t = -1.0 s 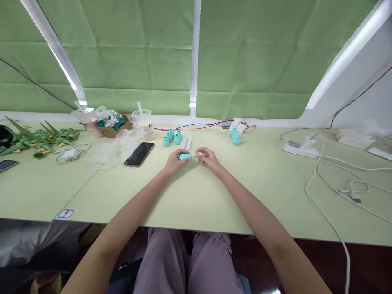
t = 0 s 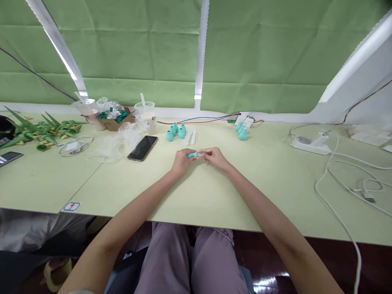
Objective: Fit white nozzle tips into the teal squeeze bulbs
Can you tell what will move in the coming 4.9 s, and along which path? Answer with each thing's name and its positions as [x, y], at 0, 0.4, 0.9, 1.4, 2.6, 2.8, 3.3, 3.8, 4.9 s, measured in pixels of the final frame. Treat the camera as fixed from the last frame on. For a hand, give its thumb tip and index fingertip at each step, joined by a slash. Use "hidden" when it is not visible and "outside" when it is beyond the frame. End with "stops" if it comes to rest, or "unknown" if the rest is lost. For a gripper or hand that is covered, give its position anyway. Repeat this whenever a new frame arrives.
teal squeeze bulb: [192, 155] [194, 151] [195, 150] [233, 144] [247, 143] stops
white nozzle tip: [201, 154] [206, 149] [206, 142] [243, 135] [255, 135] [255, 134] [252, 132] stops
left hand: [198, 158]/[197, 153] [201, 153]/[198, 143] [186, 142]/[186, 138] [156, 139]/[149, 135] [155, 146]/[142, 142] [154, 145]/[140, 140] [121, 140]/[118, 138] [132, 136]/[131, 133] [145, 131]/[144, 132]
right hand: [200, 156]/[196, 154] [202, 150]/[201, 141] [195, 150]/[195, 146] [232, 141]/[236, 140] [244, 142]/[248, 140] [244, 142]/[249, 140] [245, 141]/[250, 138] [243, 142]/[250, 138] [251, 136]/[261, 131]

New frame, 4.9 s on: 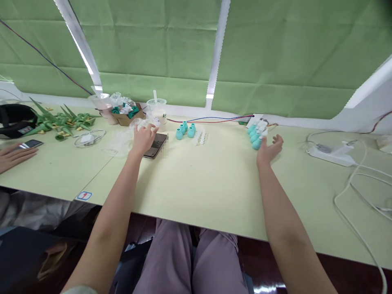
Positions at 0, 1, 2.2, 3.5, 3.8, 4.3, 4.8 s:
white nozzle tip: hidden hidden [195, 138] [198, 147] [199, 146] [200, 144] [199, 147]
left hand: [156, 127]/[155, 128] [189, 138]/[191, 142] [194, 141]/[194, 139] [200, 145]/[197, 151] [201, 146]/[198, 150] [200, 144]/[198, 152] [198, 148]/[197, 154]
right hand: [265, 139]/[276, 135] [193, 141]/[192, 132] [196, 138]/[196, 132] [197, 144]/[197, 144] [199, 143]/[199, 143] [199, 143]/[199, 144] [203, 145]/[199, 147]

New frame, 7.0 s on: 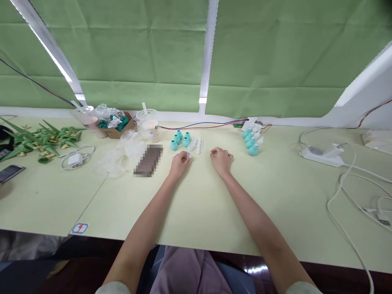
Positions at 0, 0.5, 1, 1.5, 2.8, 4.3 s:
white nozzle tip: [190, 156] [188, 156] [186, 155] [186, 155] [195, 155] [201, 167]
left hand: [189, 159]/[190, 155] [189, 161]/[186, 153] [183, 155]/[183, 151] [186, 156]/[185, 152] [192, 159]/[191, 152] [199, 170]/[199, 169]
right hand: [213, 154]/[212, 153] [214, 152]/[212, 150] [203, 148]/[200, 148] [212, 148]/[210, 149] [200, 153]/[198, 153] [202, 168]/[202, 165]

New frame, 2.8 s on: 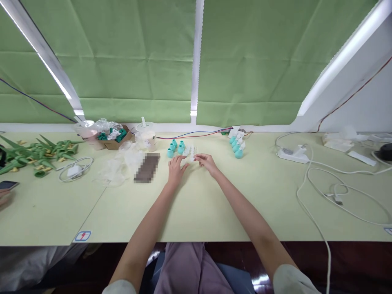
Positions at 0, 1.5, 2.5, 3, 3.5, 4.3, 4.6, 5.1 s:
white nozzle tip: [190, 160] [196, 170] [195, 169] [198, 171] [201, 174] [198, 170] [199, 169] [215, 162]
left hand: [188, 163]/[187, 158] [195, 173]/[194, 172] [195, 171]/[193, 170] [196, 171]/[195, 171] [198, 175]/[198, 176] [196, 172]/[196, 171] [197, 170]/[195, 169] [184, 165]/[180, 158]
right hand: [195, 157]/[193, 158] [197, 170]/[197, 169] [198, 168]/[197, 167] [198, 172]/[196, 168] [201, 176]/[201, 173] [200, 172]/[199, 169] [200, 170]/[196, 166] [210, 163]/[211, 161]

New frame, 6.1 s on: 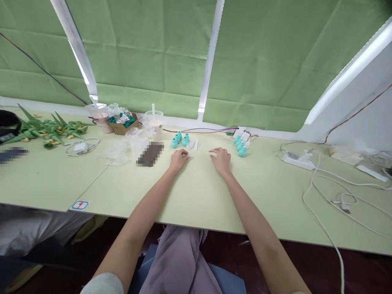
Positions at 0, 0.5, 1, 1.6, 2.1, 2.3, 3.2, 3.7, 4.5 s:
white nozzle tip: [213, 158] [206, 158] [199, 158] [197, 159] [199, 158] [198, 158] [195, 154] [196, 156] [204, 159]
left hand: [189, 157]/[188, 155] [192, 151]/[193, 150] [199, 157]/[199, 161] [199, 157]/[199, 163] [200, 157]/[200, 163] [201, 158]/[199, 163] [196, 153]/[199, 154] [196, 153]/[199, 153] [202, 160]/[202, 159]
right hand: [212, 155]/[210, 152] [205, 151]/[205, 154] [203, 154]/[200, 156] [201, 156]/[199, 157] [201, 156]/[199, 157] [199, 159]/[197, 158] [215, 160]/[215, 158] [210, 155]/[210, 154] [204, 157]/[204, 156]

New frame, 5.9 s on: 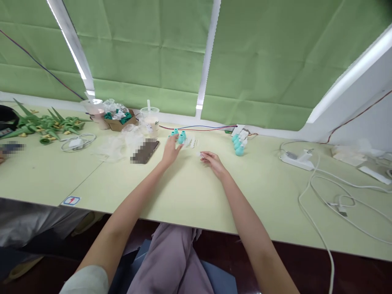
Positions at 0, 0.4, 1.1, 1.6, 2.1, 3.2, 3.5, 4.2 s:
teal squeeze bulb: hidden [170, 140] [192, 155] [192, 157] [193, 160] [205, 152] [214, 148] [208, 153]
white nozzle tip: [203, 156] [202, 155] [204, 153] [201, 156] [201, 160] [215, 145] [225, 140] [216, 143]
left hand: [182, 145]/[179, 136] [172, 140]/[167, 137] [197, 157]/[197, 152] [197, 159]/[196, 155] [198, 164]/[198, 157] [186, 149]/[182, 143] [140, 163]/[142, 154] [138, 171]/[139, 157]
right hand: [202, 154]/[201, 154] [201, 156]/[200, 152] [202, 153]/[201, 151] [198, 157]/[198, 155] [197, 160]/[195, 158] [204, 151]/[204, 151] [216, 146]/[214, 146] [212, 148]/[209, 149]

